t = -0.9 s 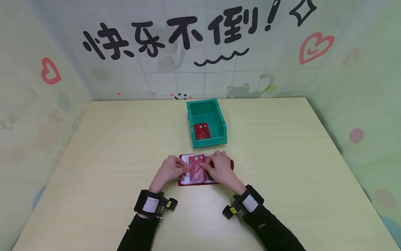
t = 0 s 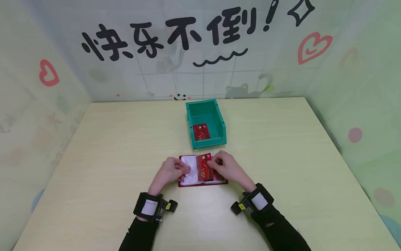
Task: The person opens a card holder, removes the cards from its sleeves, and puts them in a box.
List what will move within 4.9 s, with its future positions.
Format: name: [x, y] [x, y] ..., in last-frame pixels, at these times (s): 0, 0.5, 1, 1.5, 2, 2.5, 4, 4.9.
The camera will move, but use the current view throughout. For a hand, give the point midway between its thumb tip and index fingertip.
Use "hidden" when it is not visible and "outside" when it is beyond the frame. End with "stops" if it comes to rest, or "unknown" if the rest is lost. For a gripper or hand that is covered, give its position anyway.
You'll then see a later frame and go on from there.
red VIP card: [205, 167] [213, 156] [207, 128] [201, 130] stops
red VIP card: [211, 169] [211, 169] [211, 169] [211, 169] [211, 169] [211, 169] [209, 167] [195, 168]
left hand: [187, 168] [187, 168] [187, 168] [187, 168] [187, 168] [186, 166] [202, 166] [187, 164]
right hand: [207, 163] [213, 152] [208, 126] [201, 130] [200, 133] [200, 134] [212, 158] [199, 163]

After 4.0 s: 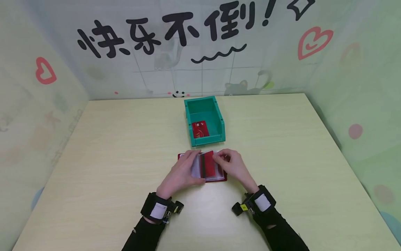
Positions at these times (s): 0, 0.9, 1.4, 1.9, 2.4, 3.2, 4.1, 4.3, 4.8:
red VIP card: [207, 165] [193, 166] [193, 167] [193, 166] [200, 166] [208, 146] [201, 126] [200, 127] [200, 130]
left hand: [201, 164] [185, 161] stops
right hand: [211, 156] [198, 161] [196, 164] [197, 168] [203, 166] [208, 145] [201, 122] [199, 127] [200, 134]

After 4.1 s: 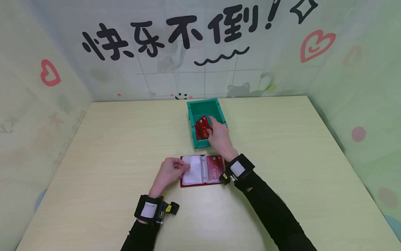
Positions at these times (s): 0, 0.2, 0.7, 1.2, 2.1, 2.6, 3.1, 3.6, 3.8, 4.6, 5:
left hand: [186, 166] [186, 166] [187, 165] [186, 163] [204, 164] stops
right hand: [204, 124] [202, 129] [203, 136] [208, 145] [215, 159] stops

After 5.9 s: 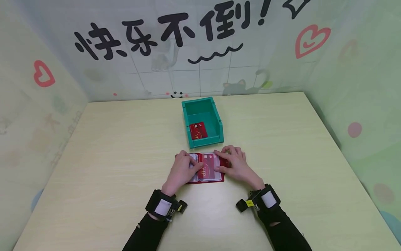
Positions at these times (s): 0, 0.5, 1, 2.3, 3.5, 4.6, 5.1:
teal plastic box: [202, 123] [202, 123] [202, 123] [200, 123] [191, 117] stops
red VIP card: [206, 166] [194, 165] [186, 152] [196, 131] [187, 124] stops
left hand: [197, 165] [189, 160] [181, 141] [196, 133] [201, 153] [196, 159] [196, 161]

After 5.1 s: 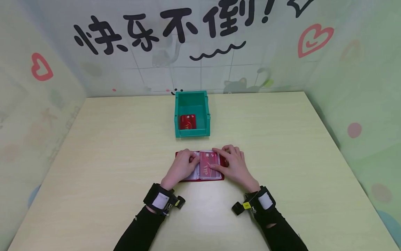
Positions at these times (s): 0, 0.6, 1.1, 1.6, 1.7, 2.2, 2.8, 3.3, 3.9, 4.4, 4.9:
red VIP card: [209, 165] [208, 164] [201, 164] [195, 163] [192, 162] [189, 129] [189, 118] [189, 123] stops
left hand: [197, 159] [197, 160] [193, 159] [191, 151] [189, 150] [185, 121] [187, 111] [183, 118] [197, 126] [202, 151] [195, 148]

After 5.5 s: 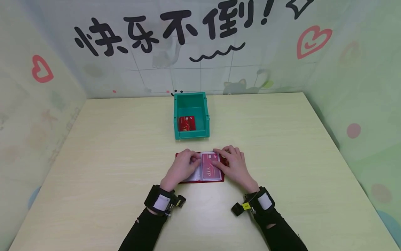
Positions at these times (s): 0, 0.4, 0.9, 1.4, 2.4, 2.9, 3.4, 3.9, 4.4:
red VIP card: [211, 166] [210, 166] [210, 166] [208, 165] [199, 165] [188, 146] [191, 121] [193, 120] hidden
left hand: [198, 159] [198, 159] [198, 159] [199, 161] [193, 155] [186, 139] [190, 121] [191, 115] [189, 121]

